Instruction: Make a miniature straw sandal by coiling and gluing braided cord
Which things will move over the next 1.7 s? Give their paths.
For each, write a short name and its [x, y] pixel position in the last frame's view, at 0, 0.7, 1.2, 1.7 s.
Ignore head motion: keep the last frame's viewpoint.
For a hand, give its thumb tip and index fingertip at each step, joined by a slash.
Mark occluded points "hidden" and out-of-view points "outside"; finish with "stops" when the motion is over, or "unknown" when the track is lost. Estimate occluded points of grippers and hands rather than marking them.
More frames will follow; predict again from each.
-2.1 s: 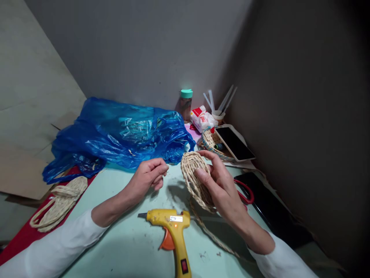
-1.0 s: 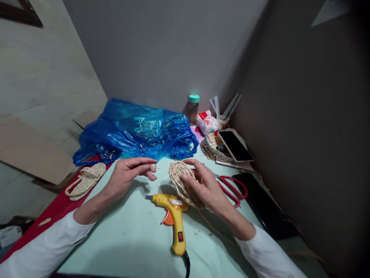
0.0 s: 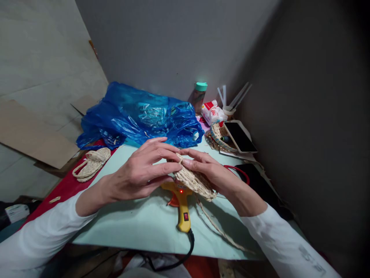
coiled straw sole with loose braided cord: [193, 178] [165, 159] [175, 169] [175, 166]
left hand: [171, 174]/[183, 173] [155, 152]/[153, 151] [165, 163]/[164, 156] [166, 162]/[163, 155]

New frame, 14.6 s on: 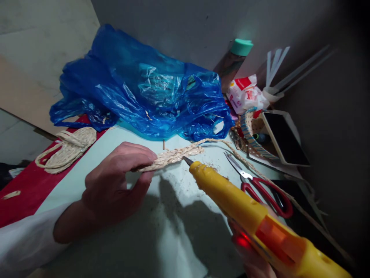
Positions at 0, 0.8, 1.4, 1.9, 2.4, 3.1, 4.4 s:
coiled straw sole with loose braided cord: [171, 158] [159, 140] [170, 145] [194, 193] [186, 192] [186, 191] [182, 184]
yellow hot glue gun: hidden [265, 184] [216, 210] [220, 221] stops
left hand: [149, 168]/[157, 166] [144, 143]/[137, 137] [153, 130]/[146, 119] [175, 169]/[184, 154] [173, 169]/[183, 160] [177, 171]/[185, 172] [177, 169]/[180, 166]

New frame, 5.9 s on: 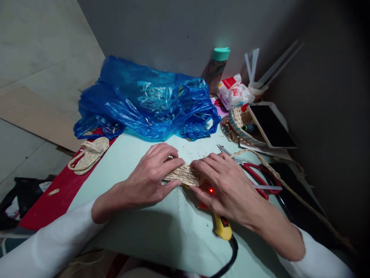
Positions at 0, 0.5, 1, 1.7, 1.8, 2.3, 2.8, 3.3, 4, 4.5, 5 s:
coiled straw sole with loose braided cord: [185, 175] [186, 176] [186, 176] [186, 169] [184, 171] [187, 167] [188, 165] [187, 170] [183, 173] [184, 174] [192, 134]
left hand: [181, 179]/[185, 166] [181, 180]/[189, 166] [180, 179]/[189, 166] [177, 174]/[182, 155] [178, 177]/[184, 158] [182, 179]/[184, 141] [178, 162]/[180, 156] [180, 165]/[181, 162] [178, 161]/[175, 166] [179, 161]/[176, 167] [174, 126]/[177, 128]
right hand: [194, 183]/[194, 173] [192, 183]/[191, 171] [189, 184]/[193, 173] [192, 181]/[193, 156] [190, 183]/[191, 160] [191, 177]/[195, 160] [190, 178]/[193, 153] [192, 181]/[191, 160] [187, 184]/[185, 160] [189, 183]/[185, 160] [242, 151]/[246, 128]

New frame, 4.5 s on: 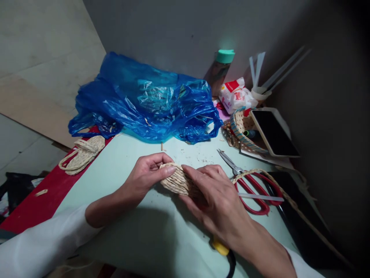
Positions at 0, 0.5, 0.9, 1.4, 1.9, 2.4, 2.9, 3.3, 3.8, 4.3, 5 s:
coiled straw sole with loose braided cord: [182, 181] [192, 139] hidden [293, 143] [231, 167] [229, 172] [228, 174] [216, 168] [209, 153] [192, 135] [212, 153]
left hand: [177, 167]/[174, 172] [173, 129]/[177, 131] unknown
right hand: [186, 190]/[183, 166] [246, 161]/[252, 136] [276, 153]/[261, 152] outside/[326, 133] [267, 154]/[255, 139] [257, 167]/[259, 142] [245, 185]/[250, 145] [231, 177]/[237, 143] [268, 143]/[264, 165] [278, 140]/[269, 138] [227, 161]/[219, 144]

